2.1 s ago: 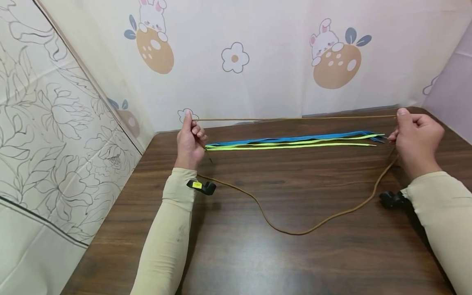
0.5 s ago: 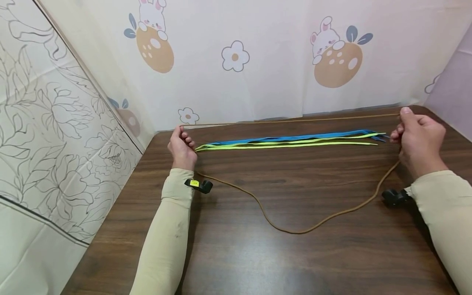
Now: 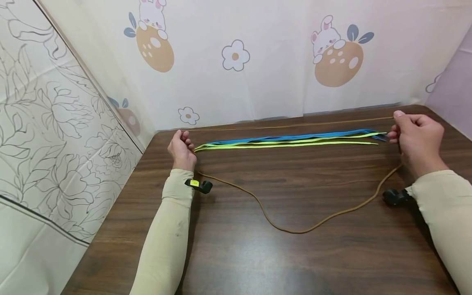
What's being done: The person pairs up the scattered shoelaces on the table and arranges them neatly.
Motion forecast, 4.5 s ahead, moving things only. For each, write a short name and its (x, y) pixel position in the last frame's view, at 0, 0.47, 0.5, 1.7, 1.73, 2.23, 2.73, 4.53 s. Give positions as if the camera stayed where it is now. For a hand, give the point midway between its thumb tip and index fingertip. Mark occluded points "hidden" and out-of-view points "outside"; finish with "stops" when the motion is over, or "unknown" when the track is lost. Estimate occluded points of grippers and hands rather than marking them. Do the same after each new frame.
brown shoelace: (294, 125) (295, 130) (295, 130) (292, 136) (292, 136) (291, 141) (293, 142) (291, 147)
left hand: (189, 130) (190, 131) (190, 130) (191, 133) (191, 134) (194, 141) (196, 143) (187, 144)
right hand: (406, 116) (404, 116) (404, 116) (412, 123) (412, 123) (413, 127) (412, 128) unknown

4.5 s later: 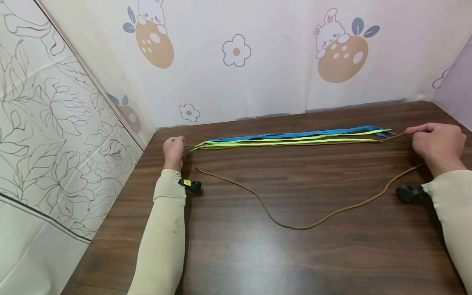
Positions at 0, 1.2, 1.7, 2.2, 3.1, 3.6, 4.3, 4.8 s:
left hand: (187, 142) (193, 139) (196, 137) (211, 138) (218, 158) (207, 161) (209, 165) (209, 165)

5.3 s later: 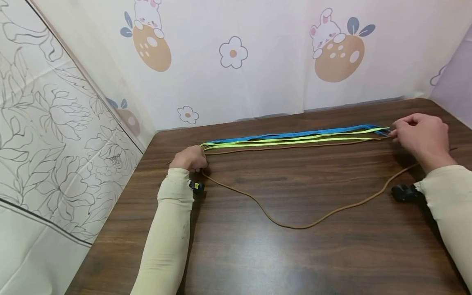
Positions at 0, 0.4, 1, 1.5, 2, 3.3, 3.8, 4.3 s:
brown shoelace: (304, 228) (304, 228) (304, 228) (304, 224) (300, 214) (293, 184) (291, 178) (292, 178)
left hand: (209, 167) (208, 167) (208, 166) (208, 161) (207, 146) (193, 131) stops
right hand: (408, 122) (407, 122) (402, 131) (398, 137) (399, 142) unknown

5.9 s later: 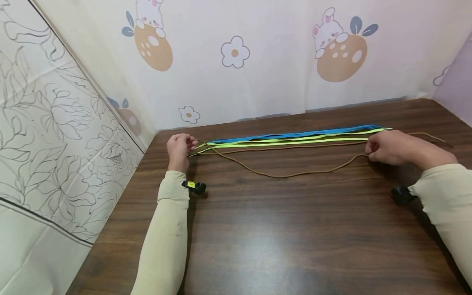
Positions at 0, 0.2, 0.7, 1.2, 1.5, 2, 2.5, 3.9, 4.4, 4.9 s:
brown shoelace: (291, 175) (291, 174) (289, 167) (289, 163) (288, 156) (288, 145) (289, 132) (290, 135) (291, 140) (292, 144)
left hand: (194, 135) (191, 133) (187, 133) (185, 134) (186, 134) (185, 134) (185, 135) (183, 141) (180, 146) (179, 148)
right hand: (380, 155) (380, 154) (380, 149) (381, 144) (387, 130) (402, 121) (410, 117) (422, 121) (425, 125) (425, 129)

